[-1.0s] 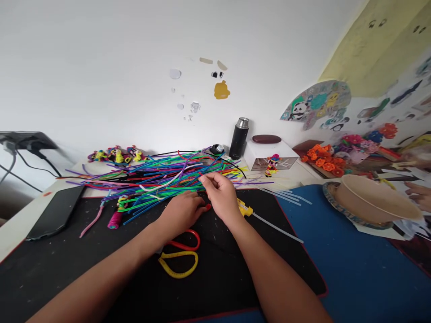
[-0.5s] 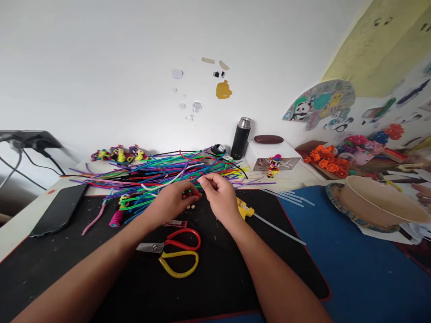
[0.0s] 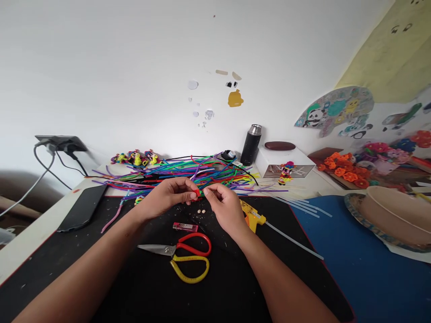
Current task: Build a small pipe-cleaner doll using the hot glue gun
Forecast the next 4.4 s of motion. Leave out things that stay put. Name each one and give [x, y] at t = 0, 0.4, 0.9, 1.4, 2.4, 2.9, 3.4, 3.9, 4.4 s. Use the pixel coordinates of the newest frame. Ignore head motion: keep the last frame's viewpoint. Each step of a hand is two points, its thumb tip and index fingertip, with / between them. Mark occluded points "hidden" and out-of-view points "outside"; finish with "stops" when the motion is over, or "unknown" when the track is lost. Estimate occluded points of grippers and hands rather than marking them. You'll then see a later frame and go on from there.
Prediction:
small red pipe-cleaner piece: [197, 192] [198, 194] [197, 197] [197, 194] [192, 184] [230, 225] [250, 239] [244, 244] [181, 169]
yellow hot glue gun: [253, 216] [253, 216] [253, 216] [253, 216] [248, 220] [251, 220] [255, 218] [250, 212] [220, 182]
left hand: [201, 196]/[198, 194] [201, 196]/[199, 196] [200, 199]/[197, 198] [200, 196]/[198, 196] [192, 186]/[191, 184] [234, 230]/[230, 223] [257, 242]/[251, 236] [247, 245]/[242, 239] [181, 169]/[180, 170]
right hand: [205, 189]/[204, 194] [201, 191]/[202, 198] [198, 193]/[200, 201] [200, 191]/[201, 200] [250, 223]/[254, 233] [260, 221]/[255, 230] [254, 218]/[255, 232] [244, 206]/[232, 215] [216, 181]/[205, 188]

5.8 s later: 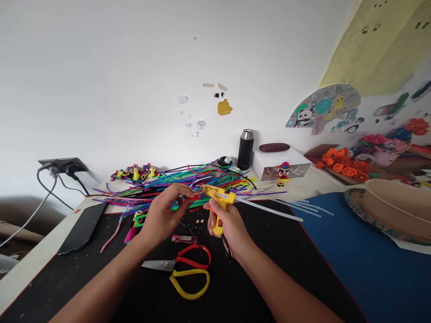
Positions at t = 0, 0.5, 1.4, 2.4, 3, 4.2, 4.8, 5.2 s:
small red pipe-cleaner piece: [196, 196] [203, 205] [201, 206] [202, 210] [203, 210] [202, 207] stops
left hand: [192, 199]/[194, 199] [198, 208]/[204, 211] [203, 208]/[202, 205] [204, 210]/[203, 209] [206, 210]/[205, 209] [205, 207]/[202, 205] [204, 207]/[202, 204] [202, 204]/[203, 203]
right hand: [211, 196]/[205, 209] [206, 202]/[208, 214] [202, 206]/[207, 214] [205, 204]/[206, 211] [206, 204]/[210, 220] [207, 202]/[213, 222] [206, 202]/[210, 219] [208, 201]/[208, 207]

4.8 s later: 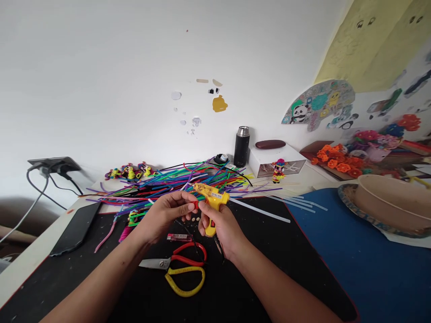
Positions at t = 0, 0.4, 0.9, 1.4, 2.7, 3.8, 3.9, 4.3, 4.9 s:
right hand: [199, 200]/[205, 217] [201, 199]/[202, 205] [197, 204]/[200, 211] [204, 196]/[206, 206] [200, 200]/[204, 214] [203, 199]/[211, 219] stops

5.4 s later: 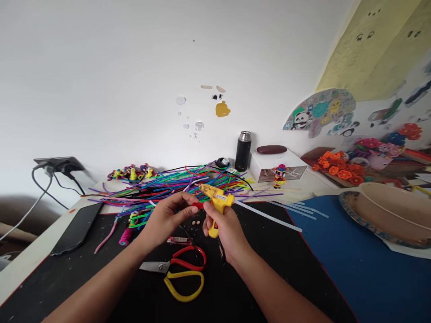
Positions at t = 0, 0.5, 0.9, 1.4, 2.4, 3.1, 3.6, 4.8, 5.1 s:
small red pipe-cleaner piece: [198, 206] [198, 208] [198, 208] [198, 207] [198, 208] [181, 190] stops
left hand: [199, 207]/[197, 205] [199, 203]/[199, 208] [198, 206]/[199, 205] [197, 203]/[196, 206] [198, 206]/[199, 207] [181, 191]/[181, 191] stops
right hand: [205, 200]/[210, 224] [202, 203]/[207, 220] [203, 202]/[210, 223] [202, 203]/[202, 209] [203, 203]/[209, 224] [208, 197]/[200, 212] [203, 204]/[200, 224] [200, 205]/[204, 228] [200, 205]/[204, 229]

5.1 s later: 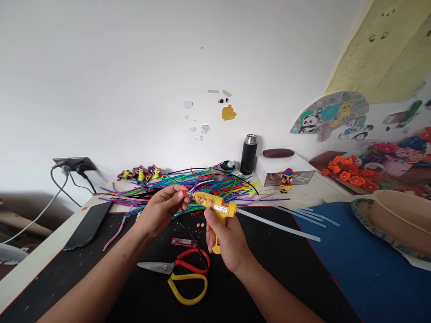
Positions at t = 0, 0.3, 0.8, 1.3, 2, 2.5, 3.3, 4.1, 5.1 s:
small red pipe-cleaner piece: [185, 194] [184, 193] [184, 193] [184, 193] [184, 192] [183, 191] [182, 189] [179, 189] [175, 190]
yellow hot glue gun: [217, 207] [217, 207] [217, 207] [217, 208] [216, 209] [216, 209] [223, 202] [238, 228] [248, 233]
left hand: [184, 194]/[186, 191] [185, 193]/[185, 191] [184, 194]/[185, 191] [184, 194]/[185, 192] [184, 193]/[185, 191] [183, 193]/[184, 191] [183, 190]/[183, 191] [176, 189]/[180, 191] [172, 190]/[177, 191]
right hand: [205, 207]/[209, 232] [206, 207]/[208, 232] [206, 207]/[209, 232] [206, 207]/[208, 231] [204, 209]/[207, 231] [203, 208]/[206, 232] [213, 200]/[208, 214] [228, 221]/[229, 237] [201, 231]/[205, 225]

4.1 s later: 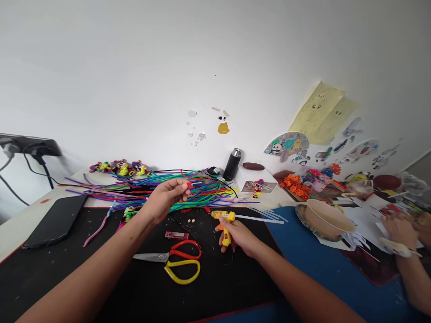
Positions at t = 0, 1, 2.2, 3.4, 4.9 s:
small red pipe-cleaner piece: [189, 186] [188, 186] [189, 194] [197, 202] [197, 201]
small beige bead: [193, 220] hidden [201, 193] [201, 201] [201, 199]
left hand: [190, 185]/[188, 187] [189, 185]/[187, 187] [192, 194]/[189, 197] [198, 200]/[197, 202] [198, 200]/[196, 202]
right hand: [218, 216]/[216, 230] [193, 226]/[195, 221] [201, 193]/[200, 196] [203, 198]/[202, 200] [206, 196]/[203, 199]

